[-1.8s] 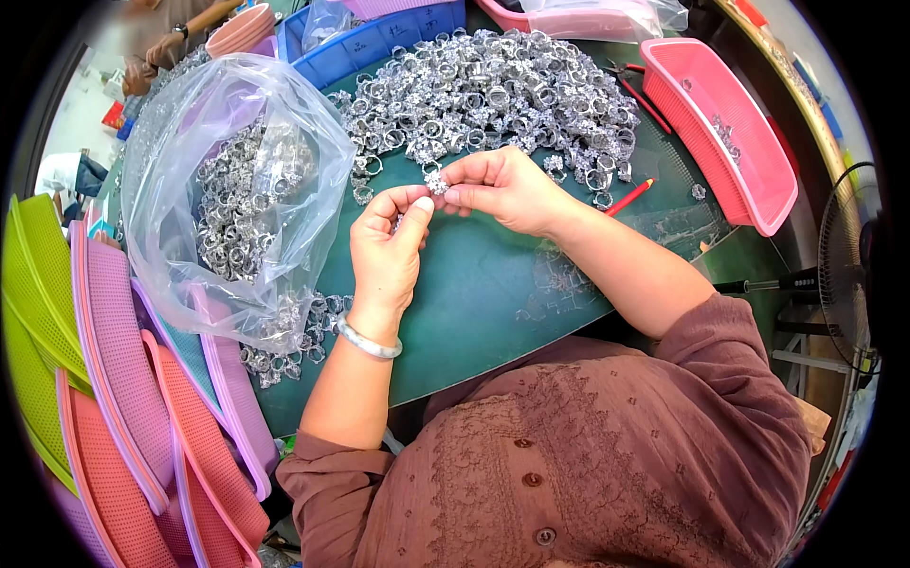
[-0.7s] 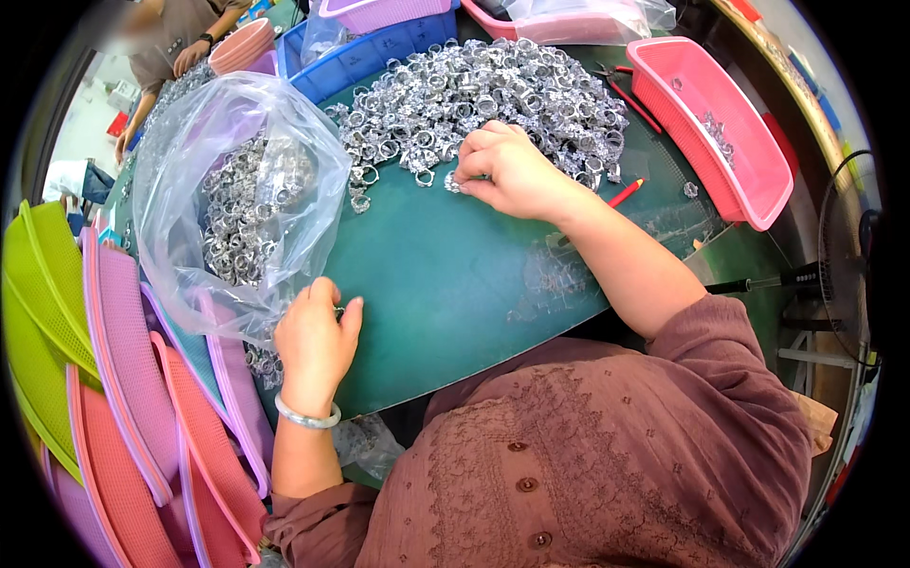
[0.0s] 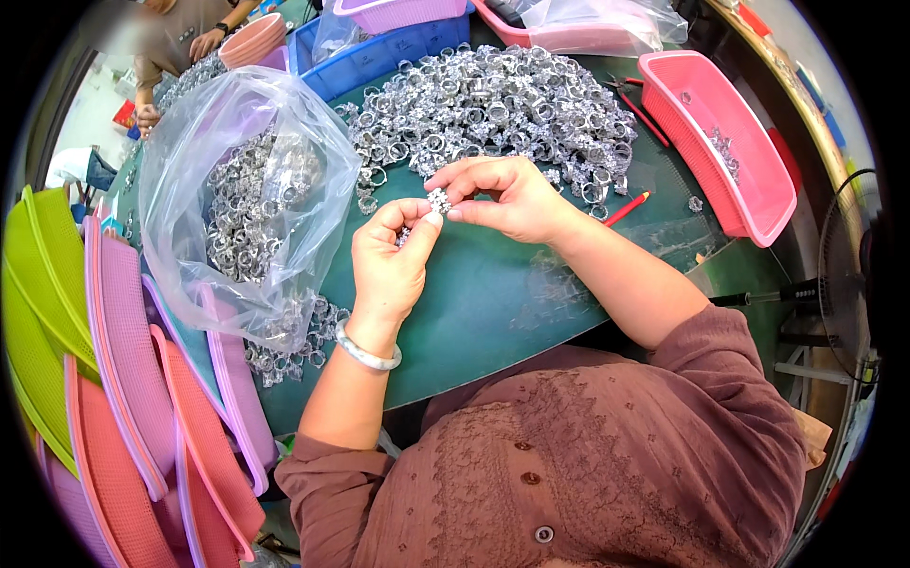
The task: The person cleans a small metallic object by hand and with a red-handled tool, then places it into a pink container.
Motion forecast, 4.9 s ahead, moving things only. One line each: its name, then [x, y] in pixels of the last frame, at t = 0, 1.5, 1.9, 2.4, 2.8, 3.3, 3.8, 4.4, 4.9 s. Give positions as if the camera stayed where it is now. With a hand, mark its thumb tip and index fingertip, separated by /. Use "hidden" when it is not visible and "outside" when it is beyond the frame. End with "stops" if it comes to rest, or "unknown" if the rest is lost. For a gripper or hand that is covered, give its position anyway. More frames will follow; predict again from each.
silver ring: [438, 202] [436, 209] [433, 217] [407, 233] hidden hidden hidden hidden hidden
silver ring: hidden hidden hidden hidden [418, 184] [418, 184] [418, 184] [418, 184] [424, 224]
left hand: [435, 217]/[435, 211] [430, 220]/[433, 226] [448, 230]/[436, 204] [401, 213]/[410, 207] [412, 214]/[418, 210] [427, 222]/[430, 211] [438, 226]/[437, 218] [360, 315]/[349, 320] [418, 262]/[416, 246]
right hand: [457, 218]/[450, 207] [453, 224]/[447, 216] [467, 193]/[455, 187] [446, 191]/[447, 190] [442, 214]/[439, 207] [450, 223]/[442, 216] [453, 225]/[451, 219] [433, 201]/[438, 191] [441, 231]/[432, 224]

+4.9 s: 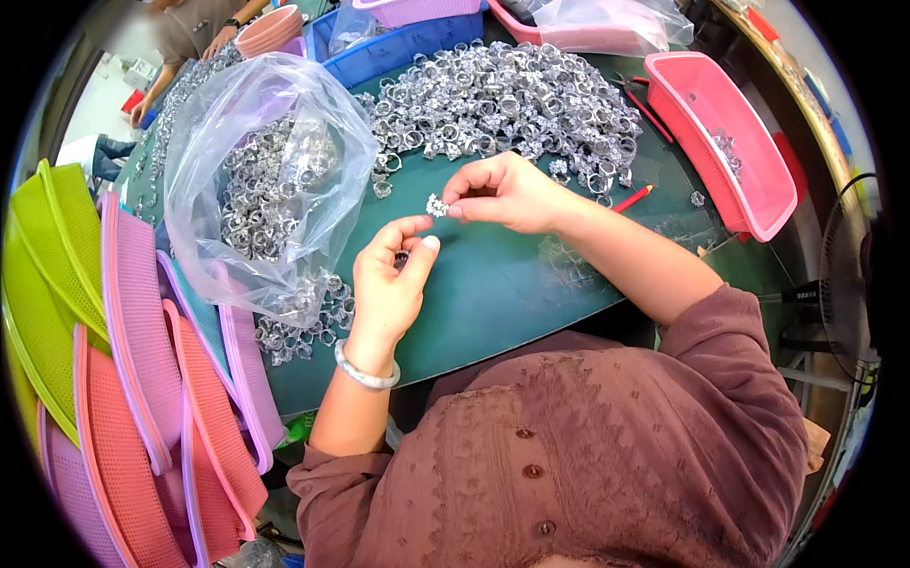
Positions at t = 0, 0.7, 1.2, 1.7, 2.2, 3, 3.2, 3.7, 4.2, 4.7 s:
silver ring: [437, 207] [456, 215] [454, 219] [455, 218] [455, 217] [456, 215] [453, 223] [412, 218] hidden hidden
left hand: [431, 243]/[429, 229] [452, 233]/[451, 225] [450, 238]/[450, 231] [452, 236]/[450, 232] [453, 236]/[450, 231] [453, 232]/[453, 231] [459, 231]/[459, 227] [396, 214]/[408, 199] [345, 192]/[339, 168] [469, 214]/[480, 209]
right hand: [453, 214]/[445, 208] [473, 229]/[465, 221] [471, 233]/[462, 223] [474, 231]/[464, 226] [472, 230]/[465, 226] [477, 232]/[472, 226] [476, 235]/[472, 228] [533, 161]/[524, 150] [519, 181]/[516, 172] [511, 212]/[513, 204]

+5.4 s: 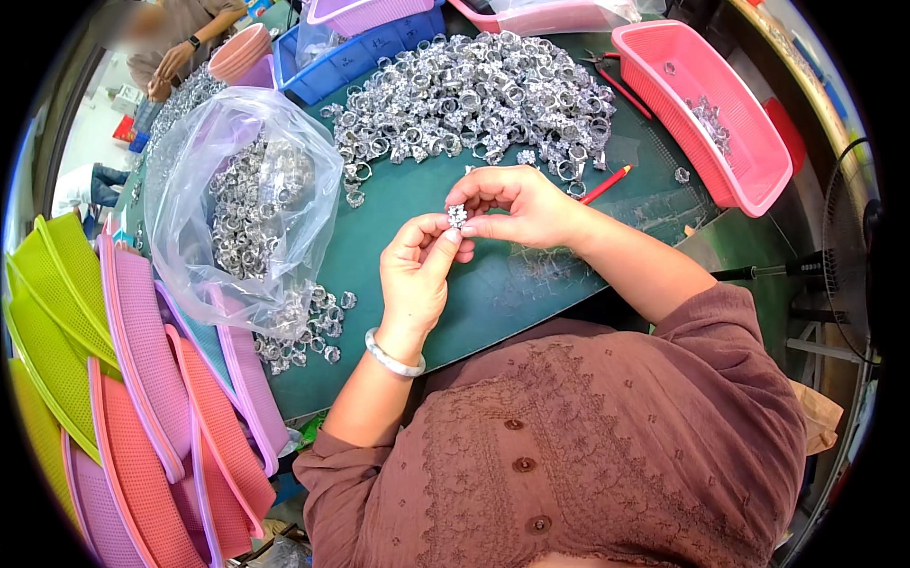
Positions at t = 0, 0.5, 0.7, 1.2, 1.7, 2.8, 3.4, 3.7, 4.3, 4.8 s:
red pencil: [603, 186] [603, 186] [603, 186] [603, 186] [603, 186] [591, 202] [550, 233] [546, 235] [551, 229] [557, 216]
silver ring: [456, 216] [456, 217] [455, 218] [456, 217] [457, 227] [475, 263] [475, 266] [475, 267] [475, 266] hidden
left hand: [453, 231]/[456, 221] [452, 232]/[453, 223] [452, 232]/[453, 223] [454, 230]/[454, 221] [449, 235]/[453, 227] [467, 267]/[473, 263] unknown
right hand: [469, 229]/[455, 208] [469, 229]/[453, 209] [469, 229]/[452, 208] [468, 230]/[454, 209] [541, 189]/[531, 174] [561, 218]/[560, 206] [504, 255]/[502, 247] [501, 257]/[500, 251] [506, 249]/[506, 245] [514, 233]/[515, 232]

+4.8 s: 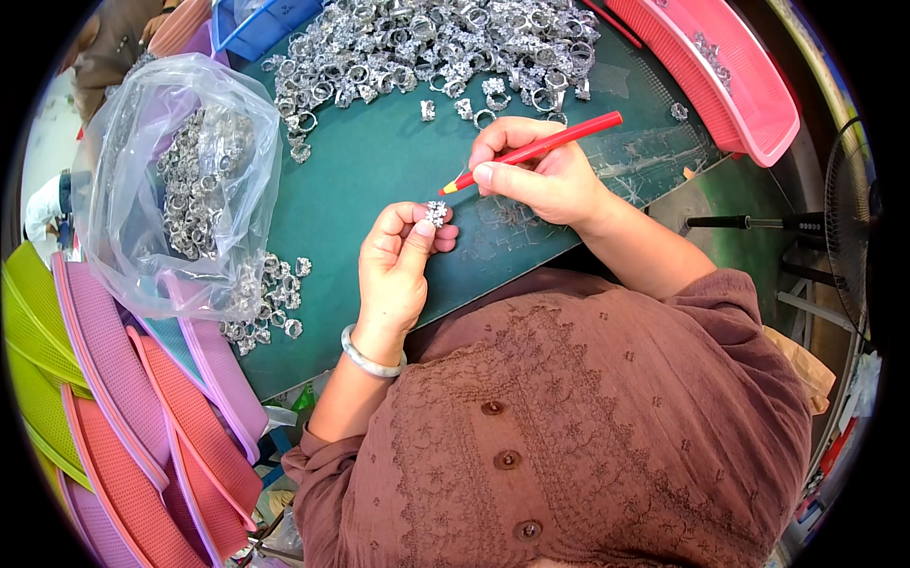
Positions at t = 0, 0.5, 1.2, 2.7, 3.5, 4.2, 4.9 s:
right hand: [481, 176]/[482, 174] [480, 185]/[481, 183] [478, 187]/[479, 184] [484, 166]/[485, 164] [478, 188]/[475, 184] [479, 186]/[478, 182] [476, 175]/[462, 163]

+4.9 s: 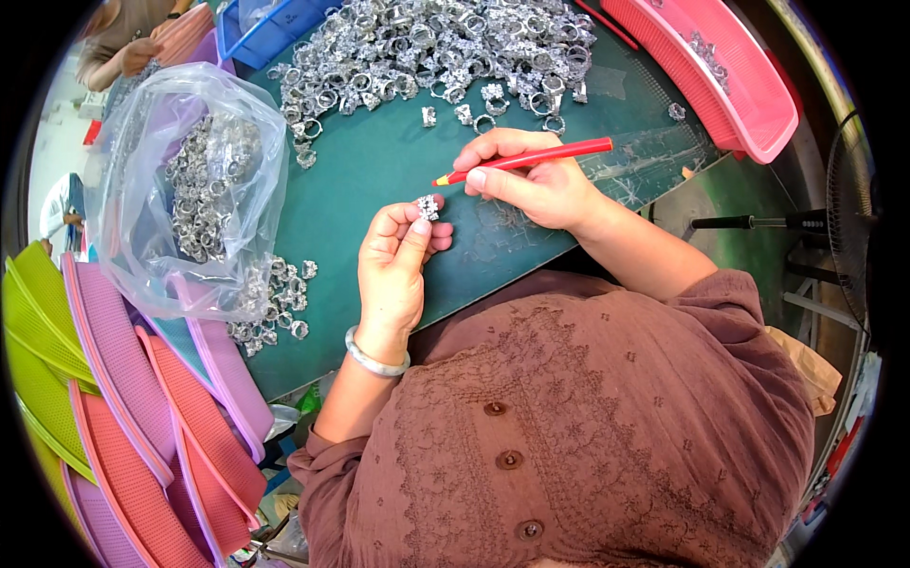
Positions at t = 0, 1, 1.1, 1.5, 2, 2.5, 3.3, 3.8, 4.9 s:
red pencil: [523, 160] [519, 177] [522, 173] [521, 174] [524, 159] [522, 159] [515, 177] [507, 184] [727, 61]
right hand: [475, 177]/[461, 166] [471, 198]/[459, 190] [471, 192]/[460, 184] [472, 196]/[461, 188] [476, 172]/[463, 163] [472, 169]/[456, 156] [469, 183]/[447, 168] [467, 196]/[444, 174] [707, 34]/[713, 10]

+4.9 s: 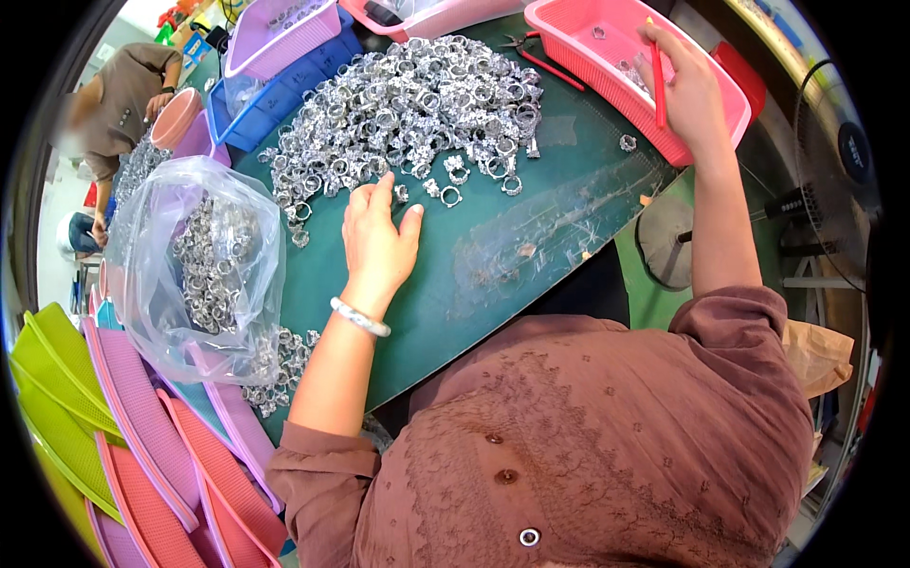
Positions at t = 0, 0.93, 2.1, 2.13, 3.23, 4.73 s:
red pencil: [658, 80] [556, 177] stops
silver ring: [401, 193] [411, 254] [416, 271] [416, 272] hidden hidden
silver ring: [431, 187] [431, 187] [431, 187] [431, 187] [402, 258] [407, 266]
left hand: [411, 211]/[390, 183] [428, 264]/[396, 214] [435, 282]/[418, 254] [435, 282]/[419, 256] [415, 278]/[395, 245] [414, 276]/[400, 248]
right hand: [637, 58]/[638, 31] [501, 204]/[485, 183] [423, 262]/[413, 264] [421, 263]/[413, 266] [418, 270]/[416, 260] [425, 273]/[409, 266]

